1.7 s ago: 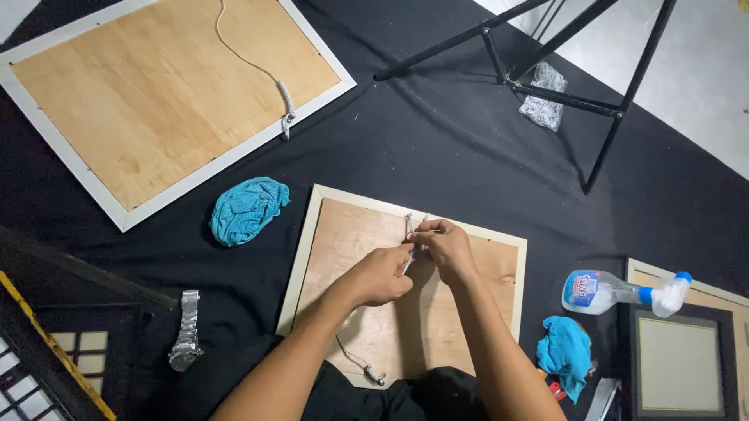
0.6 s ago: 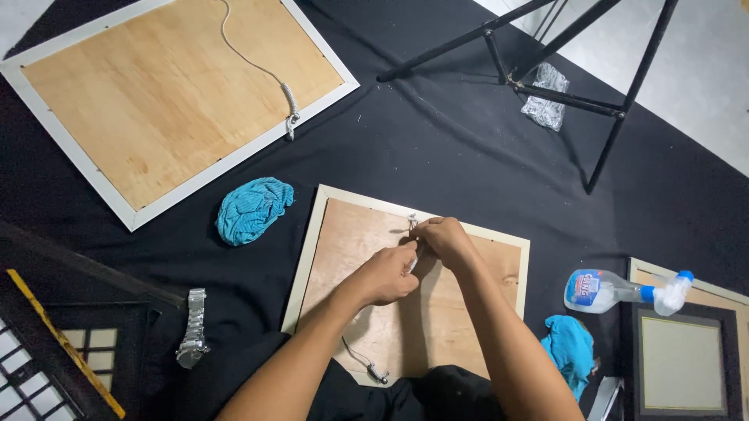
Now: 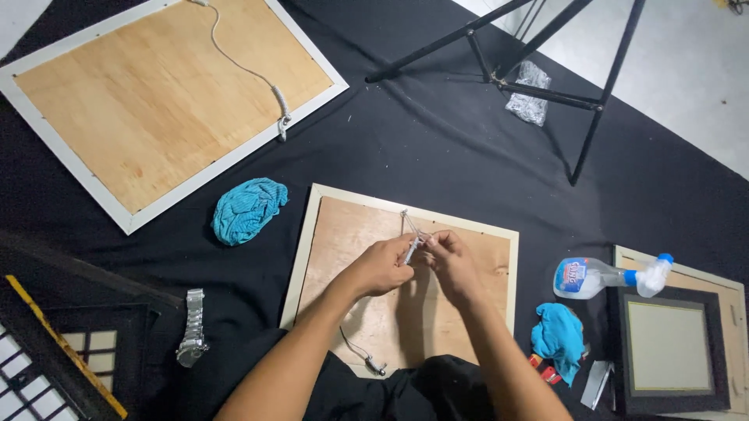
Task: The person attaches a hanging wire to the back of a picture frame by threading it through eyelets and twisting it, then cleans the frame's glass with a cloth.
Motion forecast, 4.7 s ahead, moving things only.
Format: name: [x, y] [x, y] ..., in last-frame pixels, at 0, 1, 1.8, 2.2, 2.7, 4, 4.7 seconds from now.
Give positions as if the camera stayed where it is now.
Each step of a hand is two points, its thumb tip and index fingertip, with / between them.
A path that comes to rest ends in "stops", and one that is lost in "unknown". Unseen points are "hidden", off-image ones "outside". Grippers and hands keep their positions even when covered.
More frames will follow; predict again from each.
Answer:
picture frame with red tulip print: [400, 289] [400, 289] [400, 289] [400, 289] [400, 289] [380, 283] [387, 263]
white hanging wire: [410, 250] [383, 250] [382, 246] [386, 238] [396, 240] [301, 227] [301, 227]
left hand: [403, 277]/[391, 272] [370, 268]/[365, 268] [367, 269]/[358, 273] [379, 258]/[370, 269] [400, 276]/[389, 284] [272, 286]/[248, 263] [266, 227]/[251, 234]
right hand: [424, 240]/[426, 240] [390, 250]/[389, 259] [377, 255]/[376, 266] [374, 252]/[372, 258] [401, 229]/[390, 236] [456, 305]/[472, 304] [482, 288]/[503, 291]

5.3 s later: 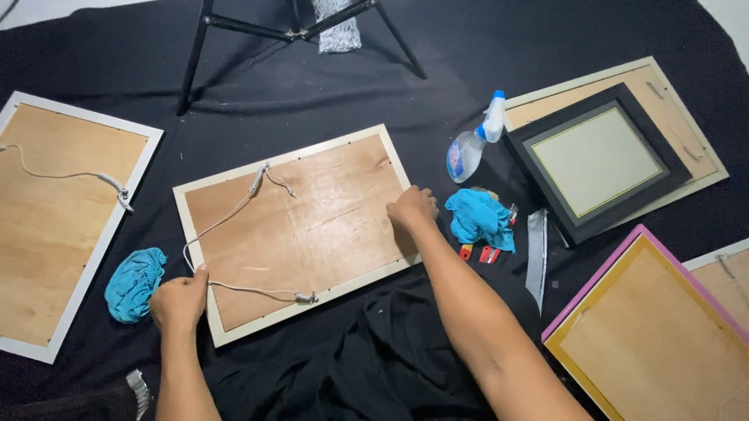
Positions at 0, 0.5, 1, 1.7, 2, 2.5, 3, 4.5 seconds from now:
picture frame with red tulip print: [304, 232] [301, 220] [307, 213] [311, 217] [309, 217] [310, 209] [316, 217] [304, 229]
blue cleaning cloth: [480, 219] [480, 219] [480, 219] [480, 219] [480, 219] [460, 210] [439, 185] [444, 204]
left hand: [202, 268]/[194, 283] [205, 275]/[196, 276] [206, 276]/[196, 277] [223, 254]/[197, 256] [220, 255]/[194, 258] [214, 270]/[201, 269] [221, 271]/[208, 269] [221, 263]/[206, 269]
right hand: [391, 204]/[416, 195] [407, 202]/[425, 193] [411, 206]/[429, 201] [398, 213]/[424, 196] [390, 217]/[420, 197] [436, 184]/[449, 170] [440, 168]/[452, 169] [448, 194]/[454, 192]

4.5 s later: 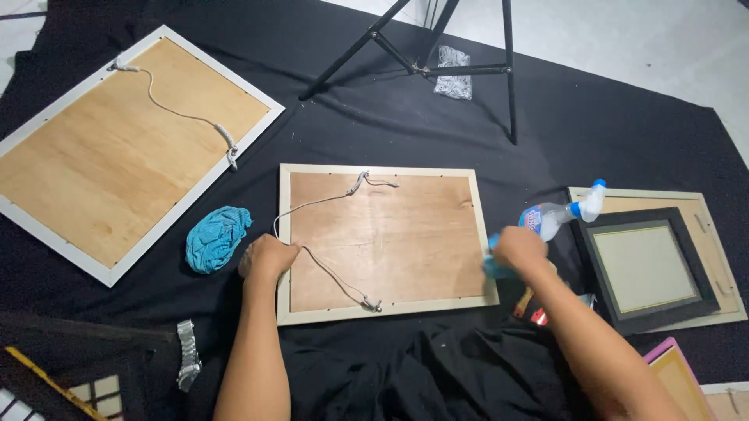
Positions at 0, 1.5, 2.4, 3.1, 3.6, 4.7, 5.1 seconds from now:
picture frame with red tulip print: [384, 241] [401, 214] [394, 224] [375, 225] [372, 226] [365, 221] [367, 219]
blue cleaning cloth: [497, 257] hidden hidden hidden hidden [415, 228] [335, 208]
left hand: [298, 249]/[274, 251] [269, 228]/[253, 203] [246, 242]/[263, 207] [258, 225]/[259, 218] [261, 223]/[264, 220] [274, 220]/[274, 218] [278, 217]/[277, 216]
right hand: [506, 249]/[508, 249] [518, 192]/[517, 183] [493, 228]/[501, 202] [478, 243]/[476, 209] [476, 242]/[477, 217] [387, 255]/[395, 230] [350, 226]/[350, 221]

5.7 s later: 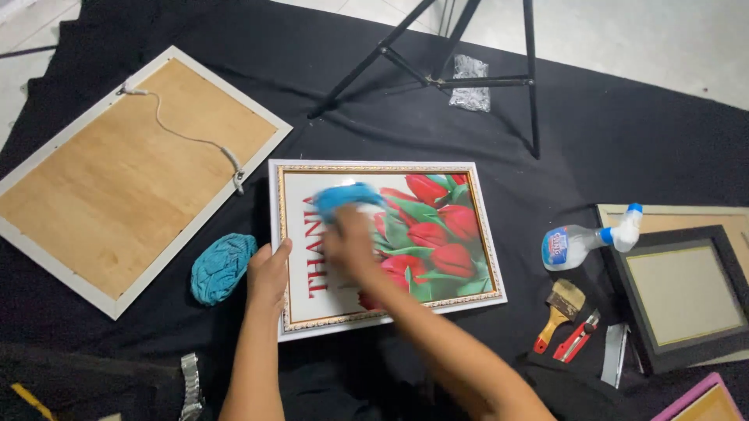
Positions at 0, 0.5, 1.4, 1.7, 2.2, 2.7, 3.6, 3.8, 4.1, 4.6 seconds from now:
picture frame with red tulip print: [384, 244] [380, 245] [404, 267] [460, 338] outside outside outside outside outside outside
blue cleaning cloth: [344, 199] [469, 193] [509, 225] stops
left hand: [290, 240]/[289, 245] [286, 241]/[286, 245] [231, 250]/[254, 275] [212, 268]/[222, 263] [333, 381]/[356, 360] [425, 348]/[445, 356] [607, 318]/[635, 371] [661, 332]/[662, 319] [735, 378]/[711, 396] [659, 383]/[629, 378]
right hand: [329, 233]/[329, 225] [477, 214]/[478, 211] [516, 219]/[492, 222] [595, 268]/[558, 253] outside/[637, 395] outside outside outside outside outside

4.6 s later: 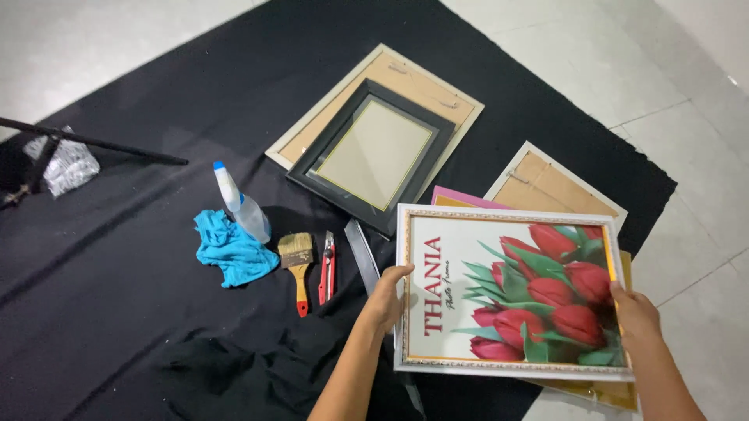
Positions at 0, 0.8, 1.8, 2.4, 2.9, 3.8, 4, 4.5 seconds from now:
picture frame with red tulip print: [510, 292] [499, 289] [379, 275] stops
left hand: [406, 266]/[410, 267] [414, 273]/[397, 267] outside outside outside outside outside outside
right hand: [615, 282]/[614, 299] [570, 277]/[591, 273] outside outside outside outside outside outside

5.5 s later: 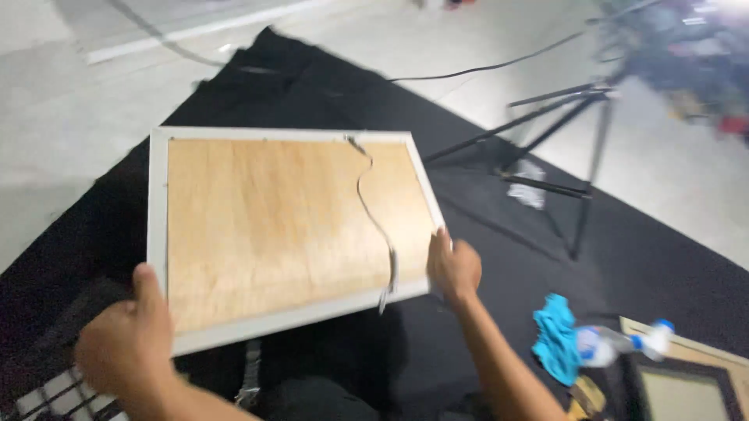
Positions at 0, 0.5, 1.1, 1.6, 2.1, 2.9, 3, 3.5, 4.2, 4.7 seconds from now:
white frame with plywood back: [293, 232] [447, 305] [440, 336] [432, 322] [440, 330] stops
white hanging wire: [370, 214] [370, 214] [370, 214] [370, 214] [370, 214] [462, 332] [459, 332] stops
left hand: [136, 265]/[148, 327] [340, 295]/[308, 340] [355, 335]/[314, 361] [321, 312]/[302, 326] [432, 382]/[403, 334] outside/[467, 407] outside/[464, 406] [470, 414]/[465, 416] [461, 415]/[453, 412] [465, 419]/[457, 417]
right hand: [442, 232]/[447, 262] [575, 380]/[556, 410] [555, 389]/[539, 407] [527, 381]/[525, 403] [546, 388]/[545, 369] [476, 385]/[484, 400] [473, 383]/[479, 399] [474, 395]/[479, 398] [461, 394]/[466, 410] [464, 400]/[467, 414]

